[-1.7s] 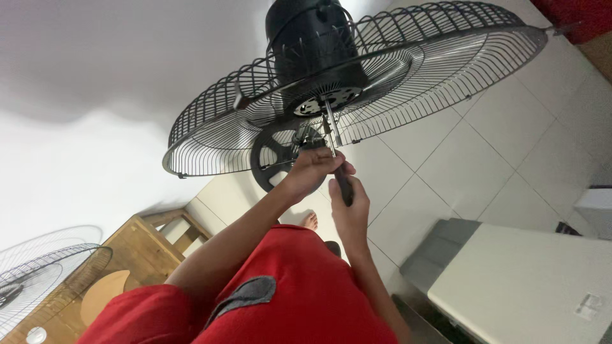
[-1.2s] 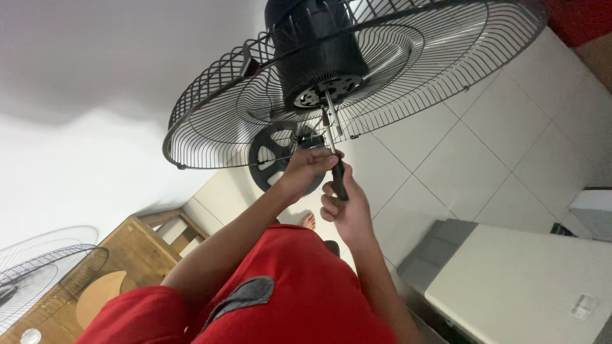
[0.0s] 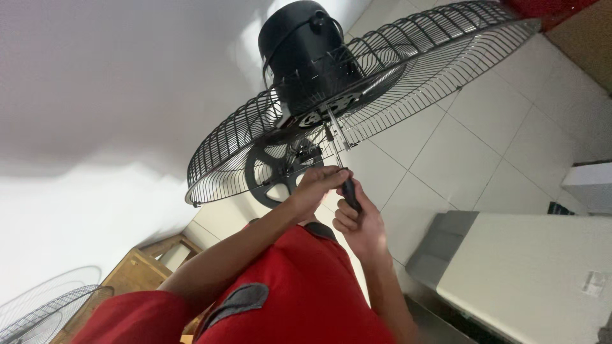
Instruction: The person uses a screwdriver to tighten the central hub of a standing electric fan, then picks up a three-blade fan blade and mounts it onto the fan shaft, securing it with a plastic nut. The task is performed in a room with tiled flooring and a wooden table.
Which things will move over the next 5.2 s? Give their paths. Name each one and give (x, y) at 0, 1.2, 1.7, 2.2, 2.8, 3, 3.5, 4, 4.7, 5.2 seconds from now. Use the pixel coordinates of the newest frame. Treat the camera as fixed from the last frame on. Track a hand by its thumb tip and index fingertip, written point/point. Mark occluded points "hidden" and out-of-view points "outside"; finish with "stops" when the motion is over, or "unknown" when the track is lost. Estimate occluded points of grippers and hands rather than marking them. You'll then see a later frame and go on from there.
black-handled screwdriver: (343, 172) (337, 173) (338, 173) (333, 174) (329, 171) (330, 173) (323, 172) (328, 171) (339, 187) (335, 174)
left hand: (345, 174)/(353, 178) (346, 169)/(356, 177) (342, 170)/(352, 178) (337, 172)/(343, 178) (335, 174)/(342, 178) (337, 177)/(343, 179) (326, 173)/(338, 178) (303, 157)/(329, 165) (284, 149)/(302, 145) (302, 136)/(321, 133)
right hand: (361, 187)/(341, 190) (365, 185)/(347, 186) (362, 183)/(346, 187) (349, 188)/(329, 192) (349, 189)/(333, 193) (334, 197)/(337, 190) (335, 188)/(327, 201) (336, 185)/(329, 202) (342, 202)/(341, 217) (339, 192)/(337, 206)

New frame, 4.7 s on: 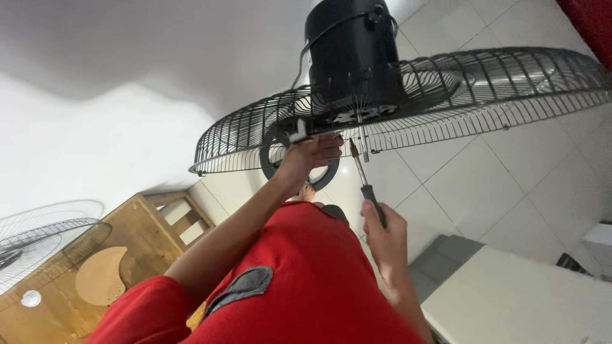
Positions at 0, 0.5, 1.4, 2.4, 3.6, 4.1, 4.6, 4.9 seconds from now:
black-handled screwdriver: (365, 185) (365, 172) (363, 170) (353, 175) (250, 246) (354, 210) (365, 162) (370, 151)
left hand: (317, 136)/(335, 135) (339, 127)/(358, 127) (341, 115)/(356, 125) (342, 131)/(357, 129) (239, 307)/(248, 294) (291, 198)/(300, 186) (340, 149)/(342, 138) (348, 119)/(351, 112)
right hand: (365, 201)/(360, 216) (366, 191)/(360, 204) (363, 188)/(356, 203) (351, 192)/(343, 202) (263, 255)/(259, 261) (356, 221)/(352, 228) (361, 172)/(359, 181) (364, 159)/(363, 168)

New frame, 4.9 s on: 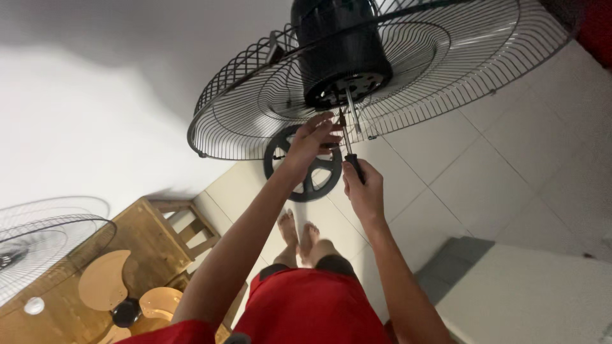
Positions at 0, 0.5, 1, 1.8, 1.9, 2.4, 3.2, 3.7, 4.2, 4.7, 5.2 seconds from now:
black-handled screwdriver: (350, 154) (361, 140) (360, 136) (361, 135) (361, 135) (362, 136) (360, 133) stops
left hand: (328, 122)/(334, 115) (356, 108)/(361, 104) (351, 105)/(358, 102) (352, 104)/(360, 101) (352, 104)/(360, 102) (353, 104)/(360, 103) (349, 102)/(357, 100) stops
right hand: (344, 162)/(343, 171) (356, 150)/(352, 154) (355, 147)/(350, 152) (355, 144)/(352, 154) (356, 145)/(353, 153) (356, 146)/(353, 153) (354, 142)/(352, 153) (352, 143)/(350, 152) (353, 143)/(349, 151) (352, 143)/(348, 151) (350, 144)/(354, 147)

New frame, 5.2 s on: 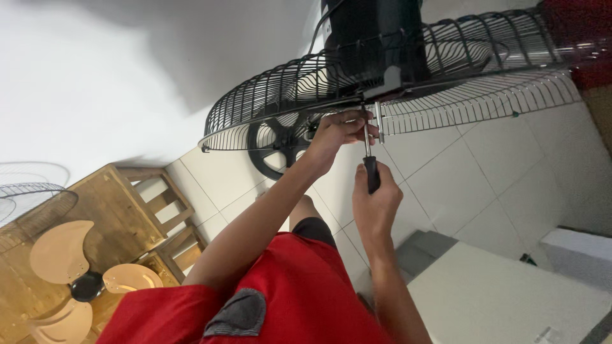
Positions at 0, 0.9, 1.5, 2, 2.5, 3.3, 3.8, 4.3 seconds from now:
black-handled screwdriver: (368, 155) (365, 153) (369, 153) (358, 149) (329, 206) (201, 252) (199, 266) (194, 266)
left hand: (361, 119)/(371, 120) (355, 119)/(370, 117) (358, 121)/(372, 117) (349, 121)/(361, 115) (319, 193)/(321, 185) outside (173, 329)/(172, 327) (162, 327)/(167, 327)
right hand: (361, 167)/(363, 169) (355, 163)/(355, 172) (357, 163)/(357, 181) (348, 160)/(349, 177) (326, 231)/(331, 235) (202, 259)/(197, 252) (198, 271)/(193, 265) (130, 293)/(117, 289)

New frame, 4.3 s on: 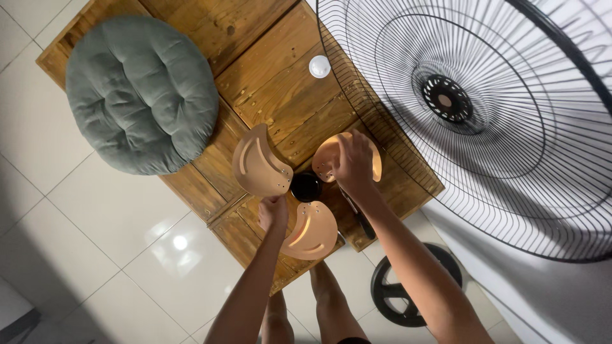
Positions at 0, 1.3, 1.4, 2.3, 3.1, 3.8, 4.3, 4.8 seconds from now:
orange three-blade fan propeller: (305, 186) (296, 157) (296, 156) outside outside outside outside outside
white plastic nut: (319, 66) (337, 109) (335, 127) outside hidden hidden hidden hidden
left hand: (283, 195)/(282, 199) (304, 161)/(282, 162) (302, 156)/(286, 156) outside outside outside outside outside
right hand: (336, 155)/(341, 136) (340, 116)/(347, 106) (338, 137)/(346, 125) outside outside outside outside outside

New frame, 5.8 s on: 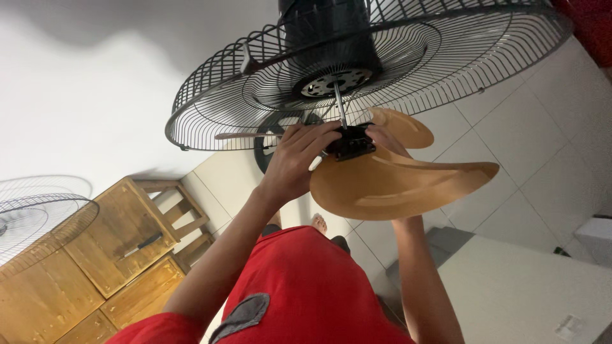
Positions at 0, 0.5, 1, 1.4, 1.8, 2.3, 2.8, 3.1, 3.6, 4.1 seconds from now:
orange three-blade fan propeller: (350, 143) (347, 141) (348, 113) (349, 89) (355, 103) (353, 101) (356, 94) (357, 105) (359, 109) (363, 97)
white plastic nut: hidden hidden (404, 153) (368, 156) (368, 143) (369, 131) (382, 125) (395, 113) (385, 123) hidden
left hand: (331, 165)/(336, 136) (334, 169)/(335, 135) (339, 128)/(328, 118) (344, 104)/(328, 88) (351, 123)/(347, 97) (350, 118)/(350, 97) (351, 114)/(341, 86) (351, 123)/(335, 99) (348, 127)/(344, 83) (351, 121)/(343, 110)
right hand: (370, 167)/(372, 136) (360, 160)/(369, 129) (382, 131)/(397, 118) (383, 133)/(375, 140) (373, 142)/(372, 127) (357, 136)/(383, 112) (373, 123)/(384, 103) (382, 103)/(389, 96) (366, 123)/(385, 85) (370, 111)/(383, 85)

